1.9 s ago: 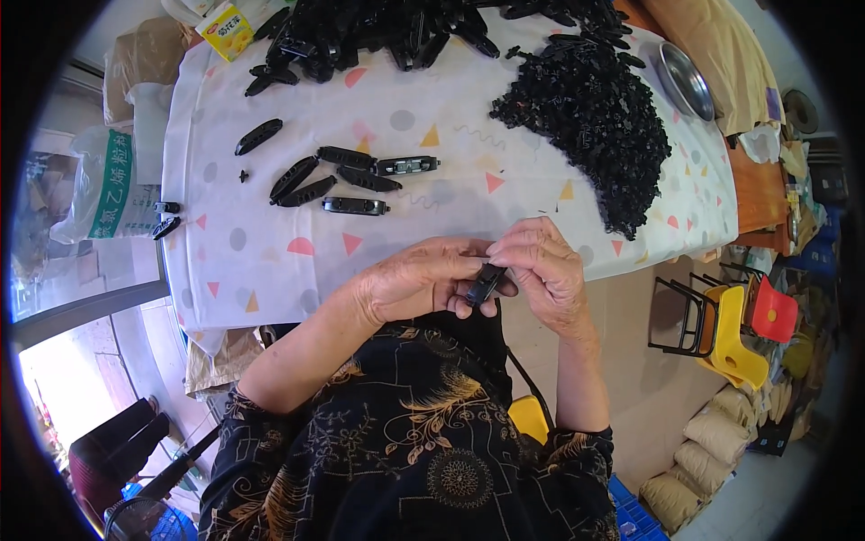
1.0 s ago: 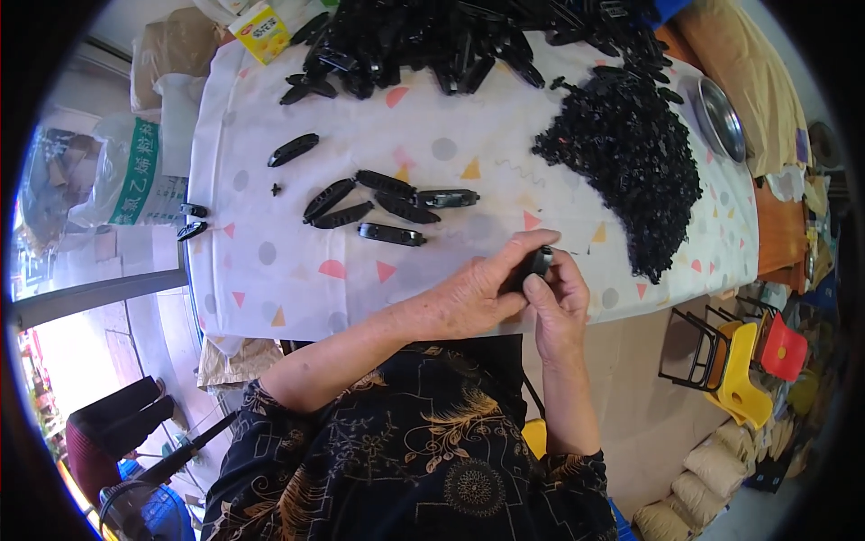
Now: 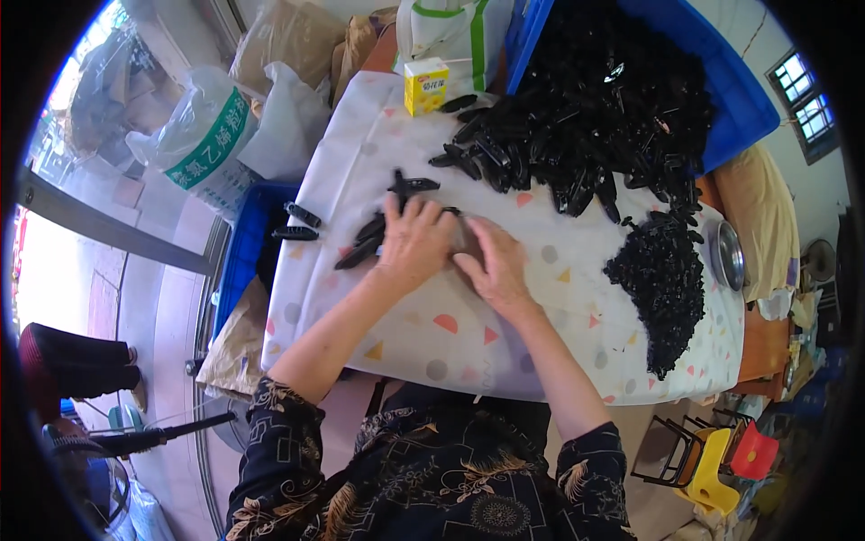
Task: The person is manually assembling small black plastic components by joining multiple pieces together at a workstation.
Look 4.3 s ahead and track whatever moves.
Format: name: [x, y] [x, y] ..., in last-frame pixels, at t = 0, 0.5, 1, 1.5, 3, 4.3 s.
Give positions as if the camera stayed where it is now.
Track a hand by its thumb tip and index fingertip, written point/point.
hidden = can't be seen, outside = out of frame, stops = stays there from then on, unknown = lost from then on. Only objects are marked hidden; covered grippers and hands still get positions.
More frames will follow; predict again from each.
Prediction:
black oval plastic shell: hidden hidden hidden hidden [612, 350] [578, 330]
left hand: [444, 237]/[442, 224] [298, 175]/[293, 160] [347, 173]/[351, 166] [584, 206]/[603, 202] [604, 364]/[616, 337] [563, 339]/[583, 315]
right hand: [459, 260]/[473, 222] [425, 255]/[433, 232] [524, 259]/[528, 251] [620, 231]/[613, 218] [615, 369]/[628, 371] [588, 343]/[587, 342]

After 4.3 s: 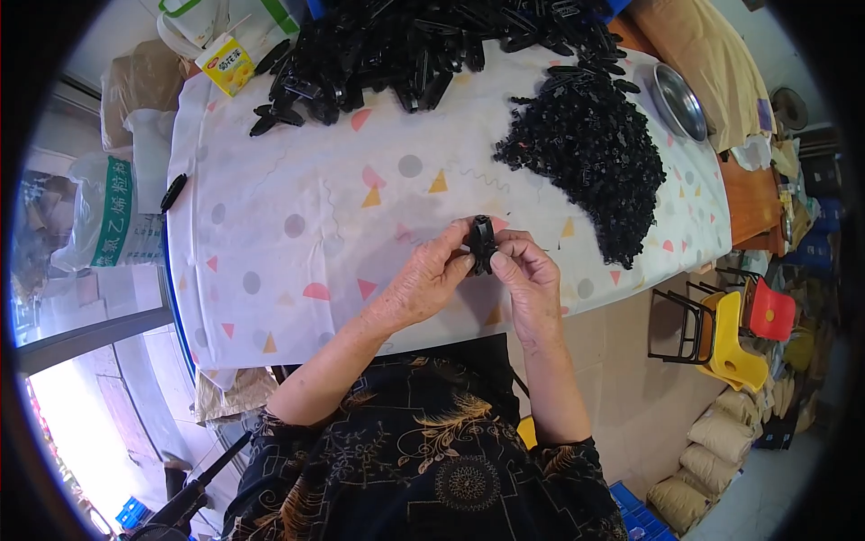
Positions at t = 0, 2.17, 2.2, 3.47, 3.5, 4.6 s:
black oval plastic shell: [481, 243] [455, 203] [455, 202] hidden hidden [409, 304]
left hand: [467, 259]/[485, 222] [470, 238]/[457, 184] [469, 237]/[457, 183] [435, 103]/[443, 85] [435, 104]/[443, 87] [435, 269]/[441, 246]
right hand: [496, 258]/[496, 256] [465, 219]/[471, 222] [467, 218]/[472, 221] [508, 165]/[500, 149] [507, 165]/[501, 149] [518, 183]/[521, 180]

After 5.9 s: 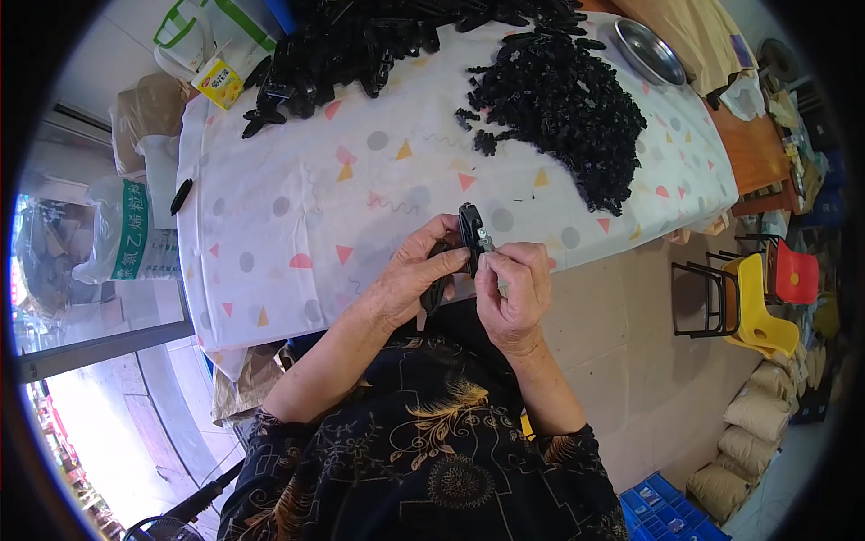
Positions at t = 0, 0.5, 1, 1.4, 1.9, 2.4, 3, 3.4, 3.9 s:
black oval plastic shell: [437, 275] [430, 274] [437, 244] [382, 225] [323, 205] stops
black oval plastic shell: [472, 238] [466, 243] [458, 224] [391, 211] [348, 200] stops
black oval plastic shell: hidden hidden hidden hidden hidden [377, 116] [428, 165] [435, 170] [437, 182]
small black plastic insert: hidden hidden hidden hidden hidden [461, 120] [446, 175] hidden hidden
left hand: [467, 249]/[472, 229] [460, 256]/[465, 227] [457, 259]/[459, 197] [399, 234]/[406, 189] [379, 96]/[372, 83] [368, 132]/[364, 117] [440, 197]/[415, 158] [448, 200]/[422, 160] [441, 211]/[426, 163]
right hand: [489, 257]/[493, 258] [473, 256]/[484, 245] [454, 240]/[457, 215] [429, 210]/[433, 190] [472, 129]/[473, 120] [471, 129]/[473, 121] [453, 179]/[453, 174] [447, 185]/[449, 183] [433, 195]/[434, 171]

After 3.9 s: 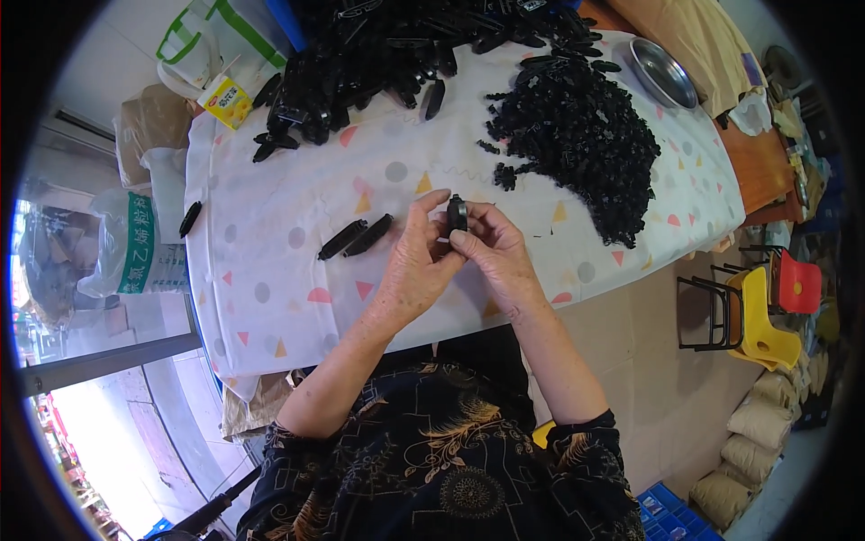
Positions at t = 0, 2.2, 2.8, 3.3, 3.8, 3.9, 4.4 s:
black oval plastic shell: [457, 219] [414, 191] stops
black oval plastic shell: [431, 99] [469, 221] [493, 234] [496, 247] [486, 257] [481, 254] [455, 221]
small black plastic insert: hidden [504, 217] [510, 247] hidden hidden hidden hidden
left hand: [460, 248]/[446, 199] [464, 240]/[460, 216] [489, 255]/[485, 229] [476, 272]/[480, 233] [482, 279]/[478, 239] [481, 274]/[476, 238] [457, 256]/[449, 192]
right hand: [453, 234]/[454, 208] [513, 217]/[510, 207] [519, 245]/[515, 244] [510, 268]/[509, 260] [500, 267]/[498, 258] [495, 259]/[491, 242] [455, 238]/[451, 215]

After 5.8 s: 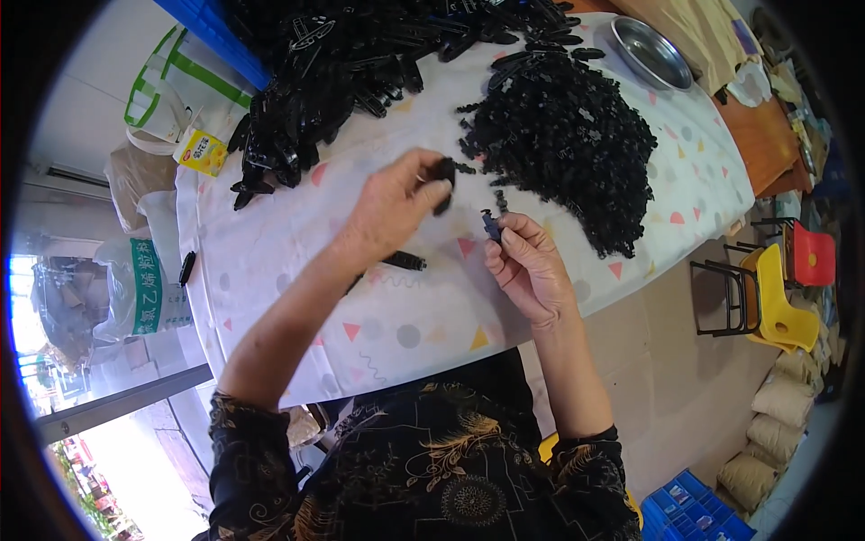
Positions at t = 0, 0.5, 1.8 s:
black oval plastic shell: [442, 185] [467, 267] [458, 277]
small black plastic insert: [491, 226] [490, 266] hidden
left hand: [443, 187]/[443, 170] [467, 258]/[476, 240] [458, 312]/[461, 253]
right hand: [508, 233]/[504, 223] [496, 277]/[496, 268] [466, 297]/[469, 263]

